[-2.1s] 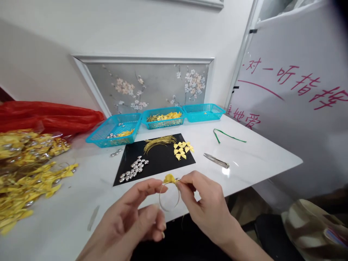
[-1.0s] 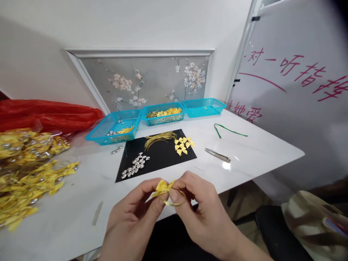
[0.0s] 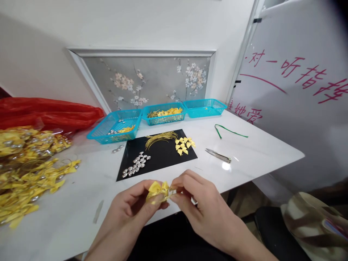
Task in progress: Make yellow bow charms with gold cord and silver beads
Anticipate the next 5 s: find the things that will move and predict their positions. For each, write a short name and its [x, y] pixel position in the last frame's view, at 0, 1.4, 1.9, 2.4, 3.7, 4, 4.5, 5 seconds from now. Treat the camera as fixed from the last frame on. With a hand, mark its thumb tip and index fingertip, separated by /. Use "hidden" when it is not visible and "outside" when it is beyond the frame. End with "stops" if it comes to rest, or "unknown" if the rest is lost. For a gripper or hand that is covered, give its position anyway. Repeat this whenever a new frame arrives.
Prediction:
yellow bow charm with silver bell and gold loop: [159, 192] [164, 190] [163, 207] [166, 215] [164, 202] [160, 201] [157, 197] [153, 203]
left hand: [167, 194]/[168, 193] [153, 192]/[162, 190] [162, 202]/[163, 197] [164, 195]/[162, 184] [160, 192]/[159, 192] [155, 195]/[151, 188] [167, 204]/[167, 213] [150, 196]/[153, 213]
right hand: [175, 194]/[169, 194] [181, 201]/[168, 207] [178, 206]/[174, 202] [170, 195]/[178, 202] [170, 190]/[168, 183] [162, 189]/[168, 201] [161, 184]/[169, 202] [158, 188]/[166, 204]

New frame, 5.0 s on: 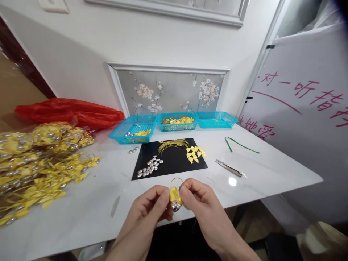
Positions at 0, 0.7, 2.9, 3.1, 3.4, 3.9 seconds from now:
yellow bow charm with silver bell and gold loop: [175, 198] [164, 209] hidden hidden hidden hidden
thin metal needle: [210, 179] [210, 179] hidden hidden hidden [194, 180]
left hand: [174, 191]/[174, 207] [161, 195]/[160, 215] [184, 194]/[184, 192] [196, 199]/[195, 197] [204, 202]/[205, 211] [200, 194]/[195, 200]
right hand: [180, 185]/[185, 201] [165, 193]/[172, 208] unknown

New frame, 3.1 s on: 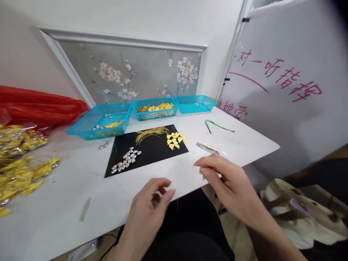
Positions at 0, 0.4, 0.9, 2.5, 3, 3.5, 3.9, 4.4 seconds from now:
gold cord strand: [177, 205] [175, 204] [171, 202] hidden [146, 206] [152, 186] [145, 185] [152, 181]
thin metal needle: hidden hidden [175, 169] hidden [149, 178] [146, 166] [141, 168] [168, 162]
left hand: [173, 189]/[172, 187] [182, 189]/[182, 198] [176, 184]/[172, 190] unknown

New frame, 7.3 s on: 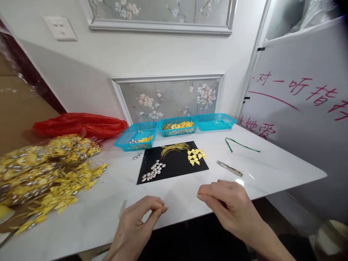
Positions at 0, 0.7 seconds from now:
gold cord strand: [182, 202] [155, 218]
left hand: [163, 208]/[163, 216] [132, 226]/[113, 241]
right hand: [201, 192]/[200, 203] [182, 206]/[177, 214]

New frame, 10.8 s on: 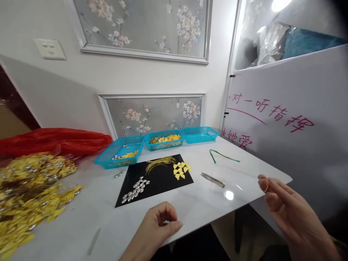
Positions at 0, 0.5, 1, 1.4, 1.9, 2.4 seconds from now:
gold cord strand: [262, 188] [247, 227] [222, 218] [197, 238] [177, 260] hidden
yellow ribbon bow: hidden [180, 169] [192, 183] [184, 217] [163, 224] [150, 220]
left hand: [182, 220]/[175, 221] [183, 169]/[181, 164] [193, 177]/[191, 185] [181, 209]/[181, 215] [160, 220]/[157, 218] [146, 229]/[149, 213]
right hand: [263, 182]/[263, 180] [270, 186]/[268, 192] [211, 185]/[206, 190] [183, 197]/[191, 221] [165, 230]/[167, 241] [173, 218]/[159, 223]

